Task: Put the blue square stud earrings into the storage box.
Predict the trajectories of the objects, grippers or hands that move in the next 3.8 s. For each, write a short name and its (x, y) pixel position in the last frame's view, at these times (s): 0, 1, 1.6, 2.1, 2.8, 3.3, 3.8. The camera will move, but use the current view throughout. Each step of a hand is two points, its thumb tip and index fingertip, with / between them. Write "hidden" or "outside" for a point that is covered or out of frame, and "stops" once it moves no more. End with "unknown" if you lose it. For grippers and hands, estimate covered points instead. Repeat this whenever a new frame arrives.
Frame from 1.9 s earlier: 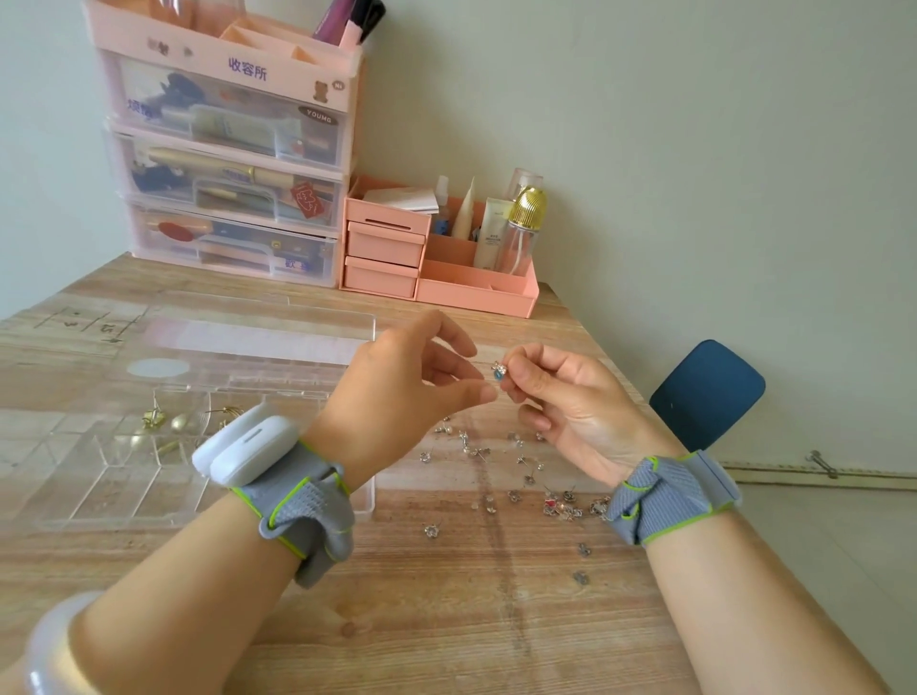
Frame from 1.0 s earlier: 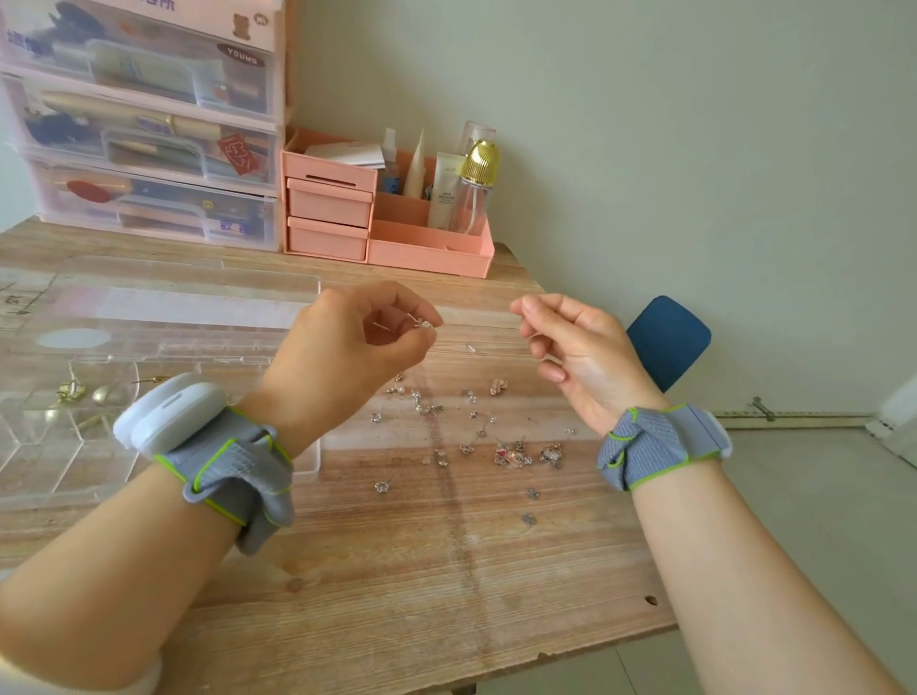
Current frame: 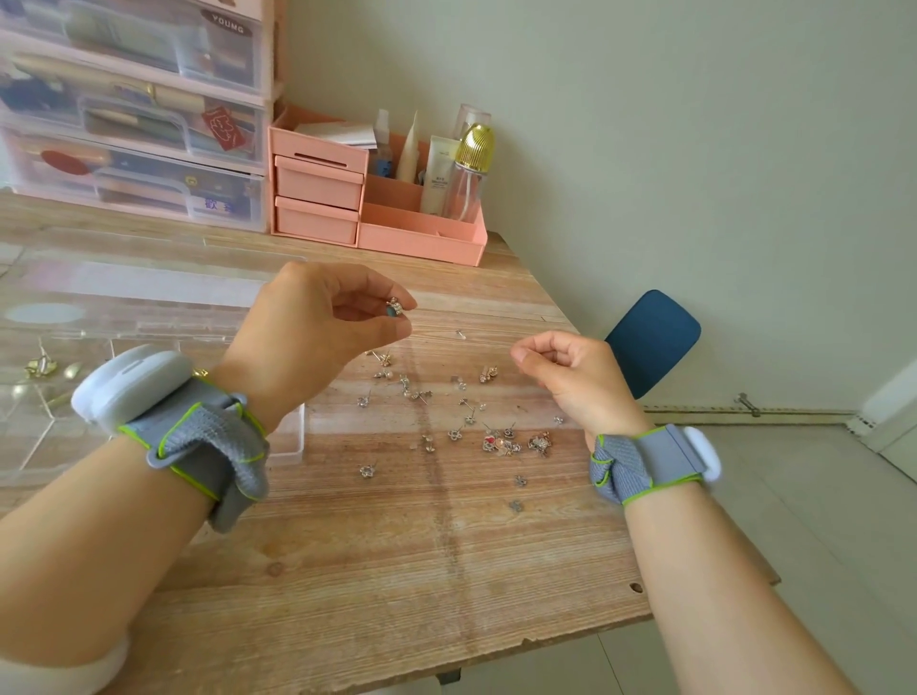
blue square stud earring: (393, 307) (401, 312) (413, 297) (309, 290) outside hidden hidden
blue square stud earring: (487, 375) (500, 327) (438, 303) (323, 290) outside hidden hidden
left hand: (416, 324)/(421, 304) (424, 331)/(427, 310) (447, 327)/(441, 291) (349, 312)/(340, 285) outside (12, 345)/(23, 323) (72, 292)/(101, 306)
right hand: (512, 352)/(507, 351) (505, 338)/(505, 335) (445, 319)/(438, 316) (340, 312)/(334, 311) (230, 306)/(249, 304) (244, 308)/(265, 310) (357, 315)/(368, 316)

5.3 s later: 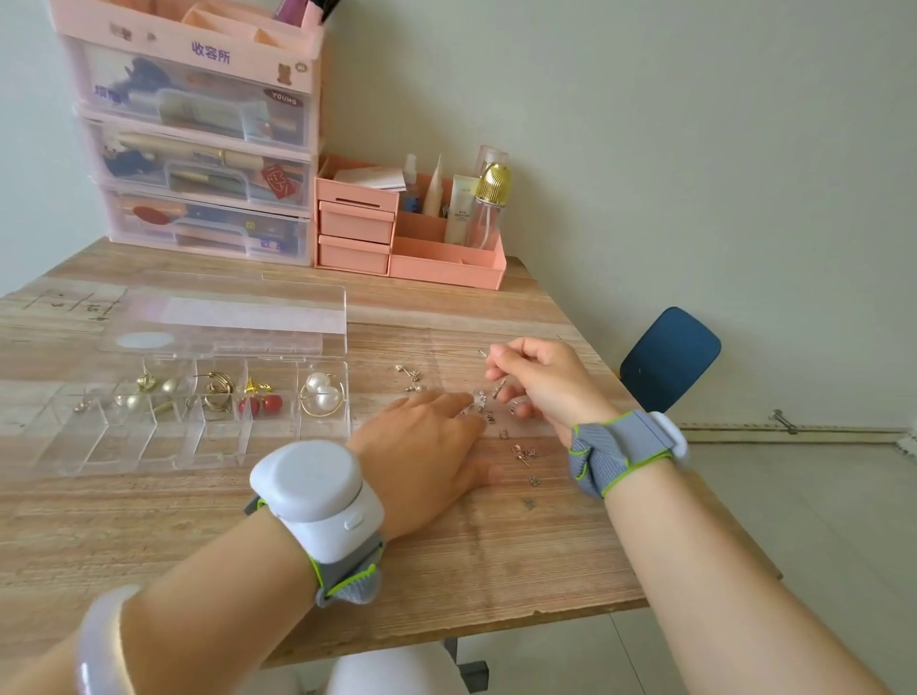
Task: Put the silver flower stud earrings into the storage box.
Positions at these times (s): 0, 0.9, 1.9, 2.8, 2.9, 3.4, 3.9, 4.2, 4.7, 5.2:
silver flower stud earring: hidden hidden hidden (450, 360) (450, 360) (420, 320) (405, 325) (403, 321) (390, 319) (390, 322)
left hand: (505, 456)/(490, 412) (519, 458)/(530, 432) (443, 327)/(438, 348) (448, 365)/(455, 347) (450, 362)/(454, 352) (425, 330)/(419, 324) (409, 326)/(409, 328) (408, 322)/(408, 330) (394, 319)/(398, 329) (393, 322)/(396, 331)
right hand: (490, 347)/(488, 364) (510, 367)/(510, 373) (482, 369)/(488, 379) (458, 359)/(459, 362) (458, 359)/(459, 363) (492, 322)/(492, 336) (488, 332)/(489, 348) (498, 331)/(499, 345) (519, 333)/(524, 352) (514, 345)/(520, 366)

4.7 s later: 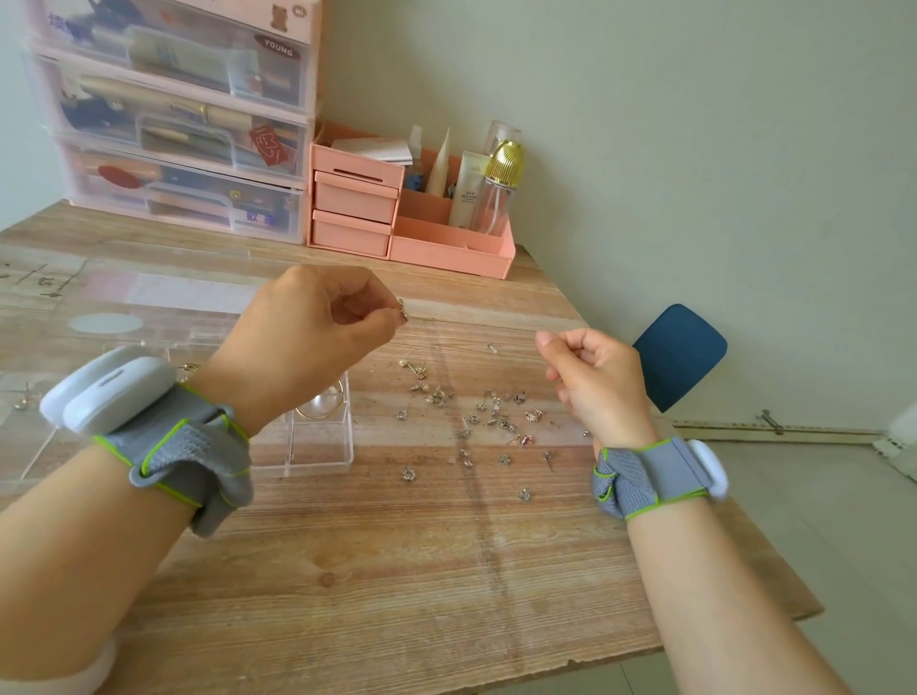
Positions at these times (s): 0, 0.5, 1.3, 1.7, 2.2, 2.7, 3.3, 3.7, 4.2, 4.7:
silver flower stud earring: (401, 310) (400, 313) (397, 308) (414, 323) (418, 328) (406, 321) (385, 293) (389, 298) (389, 292) (228, 265)
silver flower stud earring: (420, 373) (420, 373) (420, 373) (420, 373) (420, 373) (420, 373) (420, 373) (422, 370) (411, 285) (298, 267)
left hand: (406, 310)/(410, 322) (404, 313)/(407, 323) (401, 303)/(405, 314) (419, 322)/(420, 326) (422, 326)/(423, 327) (418, 323)/(416, 322) (397, 294)/(392, 295) (399, 297)/(395, 298) (400, 293)/(398, 283) (240, 262)/(243, 254)
right hand: (539, 329)/(543, 351) (531, 343)/(539, 366) (509, 346)/(516, 366) (464, 330)/(464, 336) (423, 314)/(424, 318) (407, 311)/(410, 312) (405, 352)/(409, 354) (414, 358)/(428, 368) (416, 291)/(421, 299) (309, 273)/(312, 277)

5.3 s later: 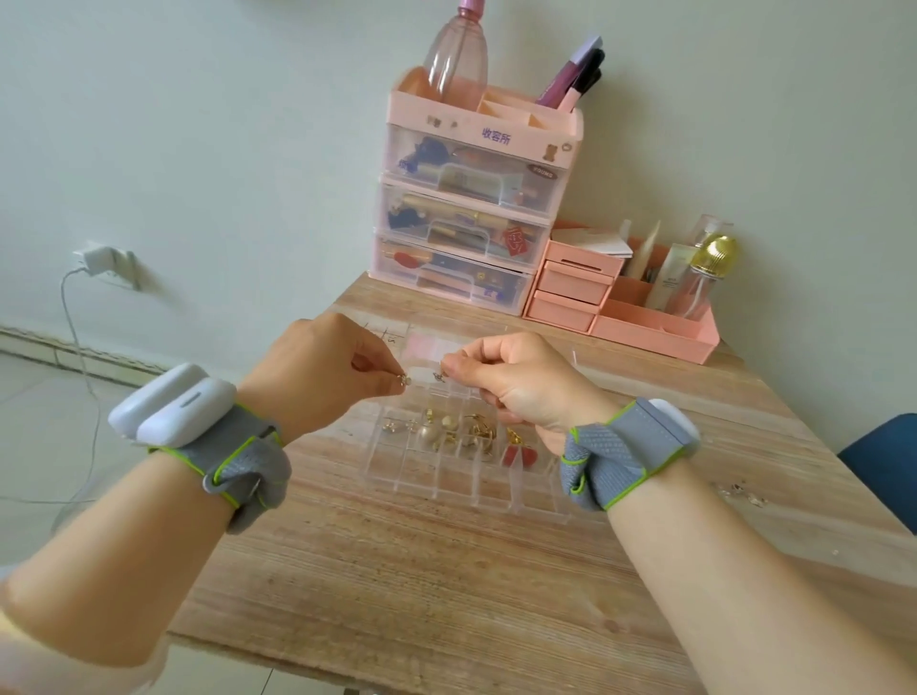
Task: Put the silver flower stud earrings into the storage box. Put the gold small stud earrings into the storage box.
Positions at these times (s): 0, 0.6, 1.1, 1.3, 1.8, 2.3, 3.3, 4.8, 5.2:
silver flower stud earring: (405, 381) (378, 467) stops
silver flower stud earring: (440, 375) (406, 423) (386, 447) stops
small gold stud earring: (634, 440) (634, 440) (634, 440) (634, 440) (634, 440) (634, 440) hidden (642, 403) (642, 409)
left hand: (408, 378)/(409, 376) (399, 417)/(407, 416) (398, 396)/(405, 403) (440, 390)/(446, 398) (569, 403)/(579, 409) (642, 408)/(652, 416) (631, 401)/(636, 403) (654, 409)/(646, 410) (651, 410)/(649, 410)
right hand: (437, 362)/(450, 380) (399, 401)/(409, 412) (414, 397)/(421, 405) (463, 383)/(467, 391) (627, 392)/(627, 403) (689, 418)/(700, 430) (634, 413)/(639, 417) (644, 443)/(657, 446) (631, 458)/(647, 465)

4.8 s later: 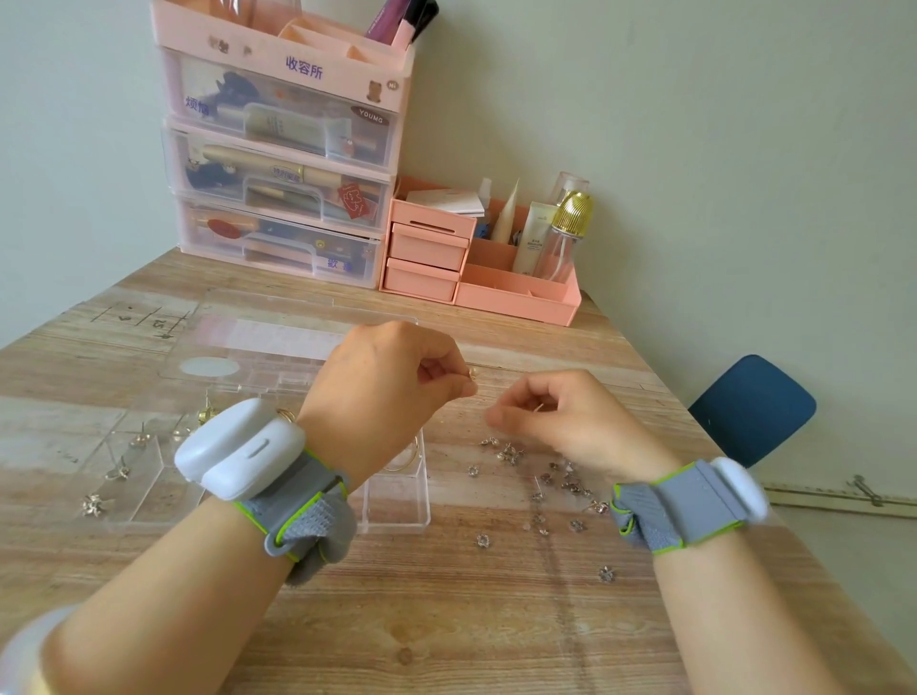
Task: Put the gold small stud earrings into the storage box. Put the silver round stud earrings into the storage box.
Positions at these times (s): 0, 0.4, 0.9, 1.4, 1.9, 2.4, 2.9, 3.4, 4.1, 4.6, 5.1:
small gold stud earring: (471, 374) (472, 381) (463, 378) (463, 381) (467, 380) (466, 360) (250, 382) (183, 455) (171, 495) stops
small gold stud earring: (487, 443) (485, 444) (480, 431) (472, 381) (471, 379) (479, 366) (253, 388) (183, 461) (173, 485) stops
left hand: (476, 379)/(470, 382) (475, 381)/(474, 381) (469, 380)/(467, 382) (471, 388)/(470, 387) (477, 383)/(478, 382) (484, 376)/(488, 364) (263, 396)/(265, 388) (203, 447)/(199, 447) (189, 434)/(192, 439) (350, 375)/(360, 380) (465, 374)/(472, 383)
right hand: (478, 418)/(492, 419) (473, 436)/(488, 440) (468, 419)/(481, 428) (470, 384)/(486, 369) (477, 391)/(493, 368) (533, 320)/(520, 352) (479, 360)/(471, 381) (473, 368)/(471, 390) (468, 365)/(466, 388) (471, 365)/(471, 387) (516, 385)/(522, 392)

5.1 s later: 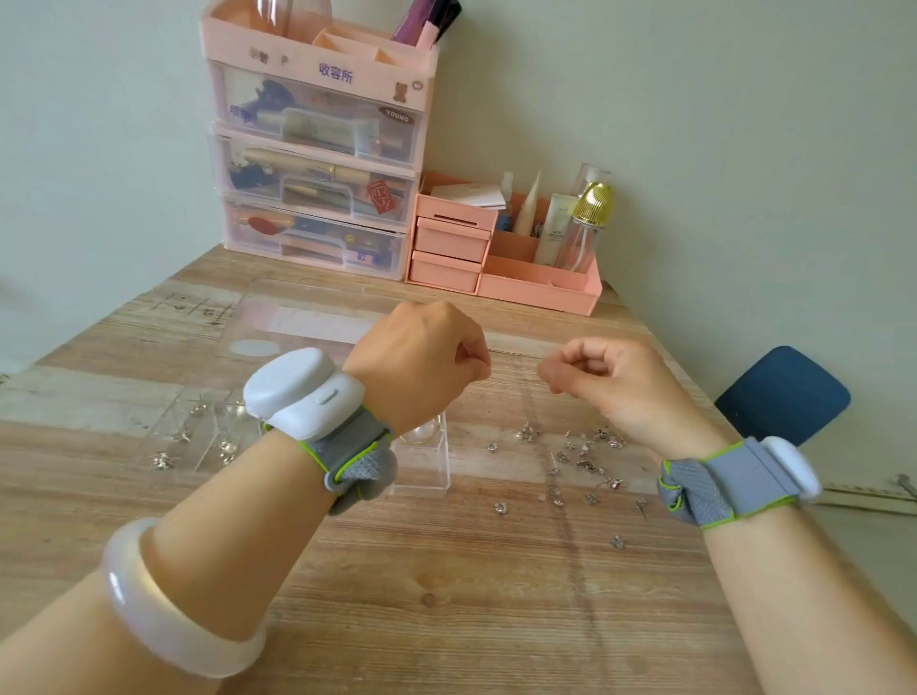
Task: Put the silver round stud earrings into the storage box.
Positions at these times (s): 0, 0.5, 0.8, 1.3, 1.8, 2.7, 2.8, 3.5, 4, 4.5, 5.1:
silver round stud earring: (527, 431) (524, 434) (524, 428) (520, 433) (512, 426) (509, 377) (509, 373) (489, 365) (484, 368) (483, 365) (472, 372)
silver round stud earring: hidden hidden hidden hidden hidden (504, 421) (504, 421) (499, 425) (492, 424) (489, 424) (516, 379)
left hand: (484, 355)/(491, 365) (482, 360)/(486, 365) (479, 362)/(484, 368) (481, 360)/(484, 367) (482, 363)/(485, 370) (523, 386)/(508, 378) (522, 377)/(508, 371) (493, 360)/(490, 364) (487, 361)/(482, 366) (484, 360)/(484, 362) (479, 359)/(474, 362)
right hand: (533, 367)/(538, 374) (520, 426)/(521, 428) (518, 412)/(518, 421) (501, 412)/(509, 420) (502, 413)/(511, 416) (514, 370)/(513, 374) (514, 367)/(512, 372) (492, 419)/(506, 424) (500, 397)/(502, 402) (484, 420)/(491, 424) (510, 387)/(511, 368)

